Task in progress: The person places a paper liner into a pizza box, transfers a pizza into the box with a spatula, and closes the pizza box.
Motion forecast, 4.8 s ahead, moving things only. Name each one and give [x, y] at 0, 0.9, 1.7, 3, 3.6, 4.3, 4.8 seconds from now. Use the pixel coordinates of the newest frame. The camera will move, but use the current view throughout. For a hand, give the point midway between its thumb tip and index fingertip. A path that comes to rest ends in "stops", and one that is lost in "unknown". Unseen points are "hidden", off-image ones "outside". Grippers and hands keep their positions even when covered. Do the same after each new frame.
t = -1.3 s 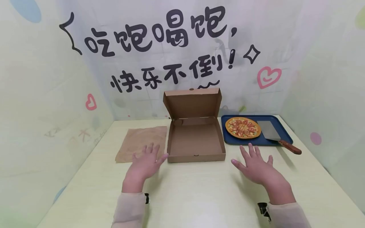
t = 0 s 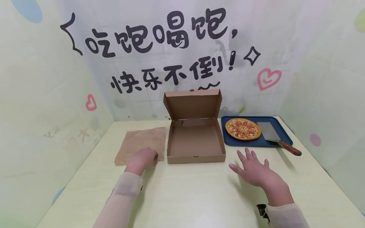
brown paper liner: [141, 144] hidden [150, 141] [192, 138] [194, 139] stops

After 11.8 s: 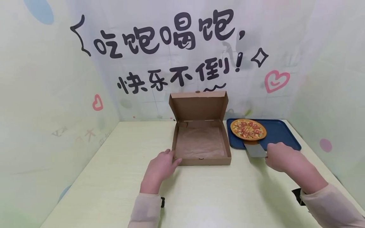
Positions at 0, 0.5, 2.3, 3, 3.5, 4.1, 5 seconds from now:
small round pizza: [248, 130] [248, 130] [248, 131] [248, 131] [250, 136] [253, 140] [252, 141]
metal spatula with wooden handle: [260, 153] [260, 151] [252, 145] [254, 144] [258, 148] [263, 153] [264, 154]
right hand: [265, 159] [263, 158] [254, 150] [253, 149] [260, 152] [261, 161] [267, 157]

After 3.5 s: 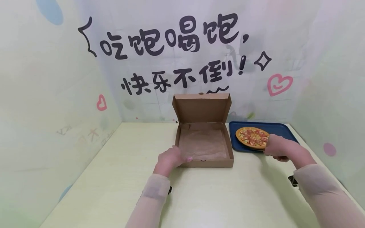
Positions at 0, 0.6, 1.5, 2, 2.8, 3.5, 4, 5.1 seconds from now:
small round pizza: [254, 137] [256, 141] [256, 143] [257, 144] [258, 141] [250, 139] [238, 139] [217, 140]
metal spatula with wooden handle: [261, 150] [267, 155] [267, 156] [270, 157] [271, 154] [265, 153] [254, 153] [231, 151]
right hand: [263, 154] [264, 163] [270, 159] [273, 160] [276, 159] [272, 158] [259, 159] [235, 154]

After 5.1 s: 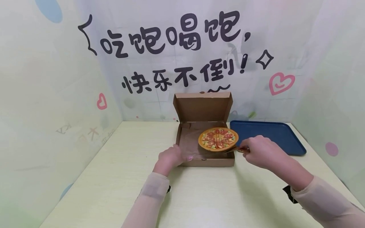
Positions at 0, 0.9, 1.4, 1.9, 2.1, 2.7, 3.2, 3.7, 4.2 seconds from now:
small round pizza: [218, 139] [205, 135] [202, 137] stops
metal spatula with wooden handle: [233, 150] [222, 144] [219, 145] stops
right hand: [236, 153] [222, 148] [216, 150] [215, 151] [214, 151] [215, 150] [217, 146] [216, 144] [221, 143]

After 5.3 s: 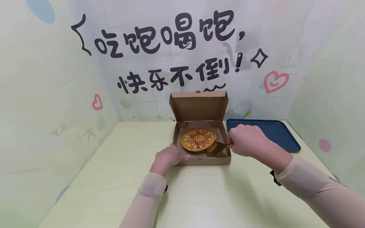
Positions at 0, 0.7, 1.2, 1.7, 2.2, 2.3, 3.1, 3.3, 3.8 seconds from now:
metal spatula with wooden handle: [220, 148] [224, 149] [230, 150] [234, 150] [234, 147] [233, 147] [249, 142] [251, 140] [257, 138]
right hand: [227, 147] [231, 149] [241, 151] [248, 156] [245, 156] [244, 157] [258, 154] [260, 153] [260, 150]

